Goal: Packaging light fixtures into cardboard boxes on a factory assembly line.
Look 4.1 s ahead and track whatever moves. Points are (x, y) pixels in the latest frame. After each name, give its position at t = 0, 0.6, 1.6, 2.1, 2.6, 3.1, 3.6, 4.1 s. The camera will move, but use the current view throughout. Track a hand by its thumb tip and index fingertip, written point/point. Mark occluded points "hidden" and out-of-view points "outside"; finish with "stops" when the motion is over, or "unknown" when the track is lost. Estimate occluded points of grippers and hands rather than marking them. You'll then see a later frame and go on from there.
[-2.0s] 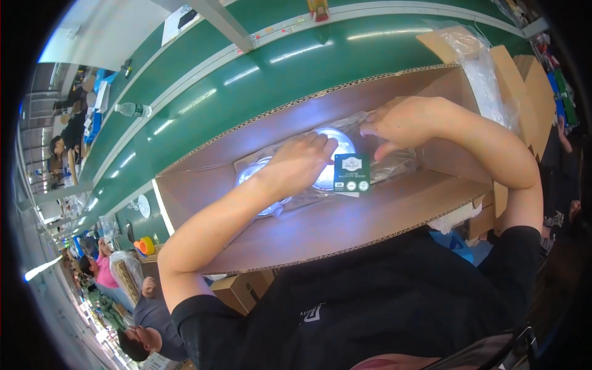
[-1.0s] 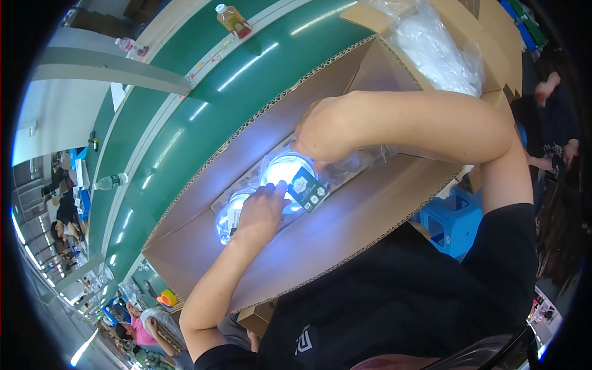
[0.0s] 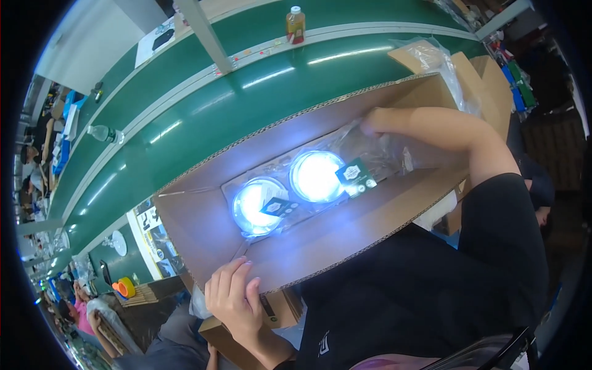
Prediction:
long open cardboard box: (313, 180) (309, 193) (297, 220) (301, 190) (303, 145) (302, 151) (304, 149) (296, 151)
clear LED cloche with green tag: (317, 176) (336, 160) (332, 165) (330, 173) (322, 187) (323, 184) stops
left hand: (258, 276)/(249, 266) (225, 250)/(226, 255) (230, 266)/(234, 268) (232, 257)/(235, 256) (238, 248)/(235, 249) (229, 250)/(231, 248) (232, 259)/(233, 256) (235, 260)/(230, 259)
right hand: (383, 138)/(377, 137) (403, 115)/(393, 112) (412, 140)/(407, 139) (403, 124)/(393, 121) (473, 312)/(441, 315) (451, 336)/(432, 340) (490, 342)/(458, 355) (500, 313)/(462, 313)

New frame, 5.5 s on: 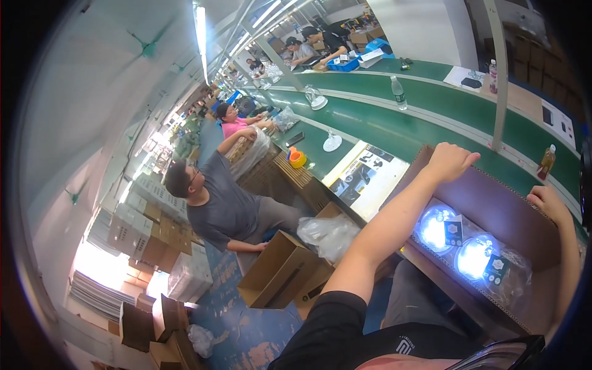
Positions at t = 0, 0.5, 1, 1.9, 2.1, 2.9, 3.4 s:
right hand: (531, 197)/(534, 201) (529, 202)/(531, 204) (528, 208)/(529, 208) stops

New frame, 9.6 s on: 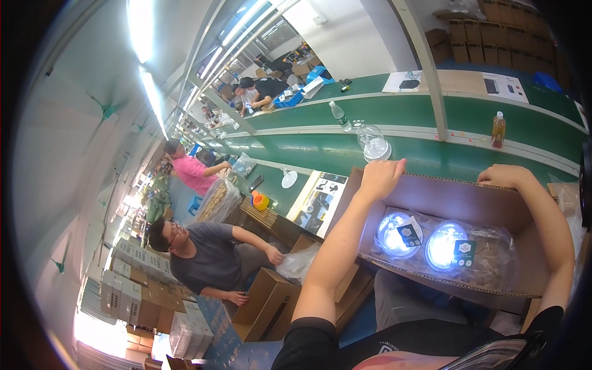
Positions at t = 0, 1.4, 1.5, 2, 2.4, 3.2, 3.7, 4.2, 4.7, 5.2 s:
long open cardboard box: (449, 233) (451, 232) (458, 228) (475, 219) (465, 224) (459, 221) (537, 272) stops
clear LED cloche with green tag: (374, 145) (374, 145) (374, 145) (374, 145) (439, 141) (453, 132) (458, 98) (554, 306) (553, 276) hidden
left hand: (404, 161)/(400, 174) (404, 161)/(400, 175) (404, 161)/(399, 174) (406, 142)/(401, 141) (420, 132)/(411, 130) (442, 132)/(429, 130) (407, 41)/(384, 52) (442, 124)/(401, 128) (491, 257)/(446, 178) (495, 205)/(494, 151)
right hand: (479, 185)/(480, 183) (479, 186)/(481, 185) (479, 188)/(481, 187) (472, 191)/(476, 191) (471, 197)/(477, 199) (472, 193)/(479, 193) (478, 144)/(480, 150) (488, 220)/(460, 220) (508, 259)/(492, 247) (515, 265)/(513, 238)

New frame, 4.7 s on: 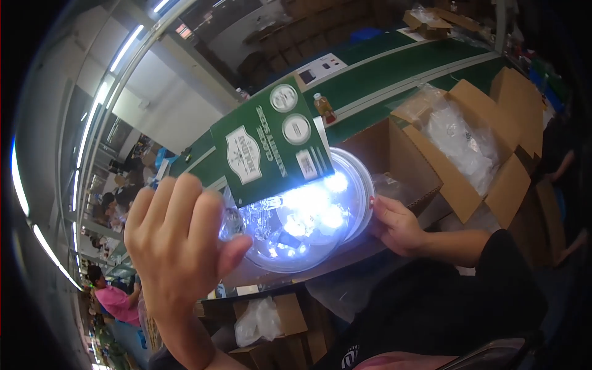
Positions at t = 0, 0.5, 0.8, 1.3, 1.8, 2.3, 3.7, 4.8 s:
long open cardboard box: (375, 190) (375, 190) (375, 190) (375, 190) (375, 190) (349, 188) (346, 208) (346, 208)
clear LED cloche with green tag: (298, 213) (322, 179) (311, 187) (312, 183) (337, 189) (360, 192) (371, 204) (373, 201)
left hand: (260, 236)/(202, 210) (266, 193)/(240, 158) (258, 152)/(257, 135) (276, 147)/(277, 134) (321, 158)/(319, 145) (353, 179)/(354, 165) (363, 215)/(370, 207) (365, 201)/(373, 192)
right hand: (372, 199)/(351, 203) (382, 197)/(364, 182) (377, 210)/(362, 210) (358, 156)/(329, 121) (384, 177)/(377, 161) (394, 145)/(393, 142) (441, 189)/(438, 187) (390, 175)/(387, 175)

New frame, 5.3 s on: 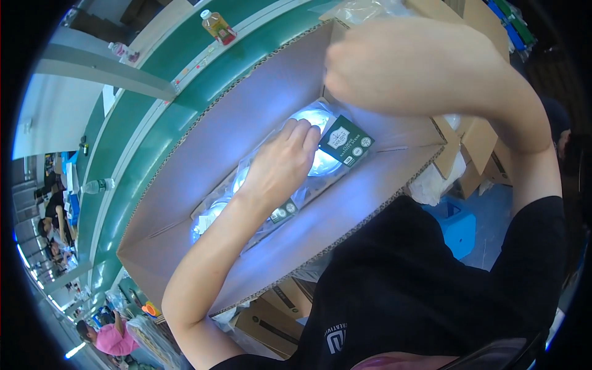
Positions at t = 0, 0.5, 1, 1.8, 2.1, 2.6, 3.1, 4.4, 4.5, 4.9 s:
clear plastic bag: (375, 11) (375, 11) (375, 11) (375, 11) (432, 51) hidden (339, 41) (243, 250) (233, 249) (238, 226)
left hand: (311, 149)/(314, 134) (323, 147)/(320, 134) (325, 154)/(323, 139) (185, 267)/(180, 249) (186, 277)/(183, 265) (207, 280)/(189, 259) (292, 211)/(226, 209) (195, 301)/(183, 298) (184, 300)/(171, 299) (149, 322)/(145, 321)
right hand: (363, 82)/(361, 78) (398, 165)/(398, 155) (383, 176)/(388, 160) (431, 49)/(434, 29) (422, 76)/(423, 66) (538, 41)/(504, 8) (453, 285)/(394, 226) (416, 160)/(425, 163) (419, 127)/(426, 126) (458, 49)/(480, 42)

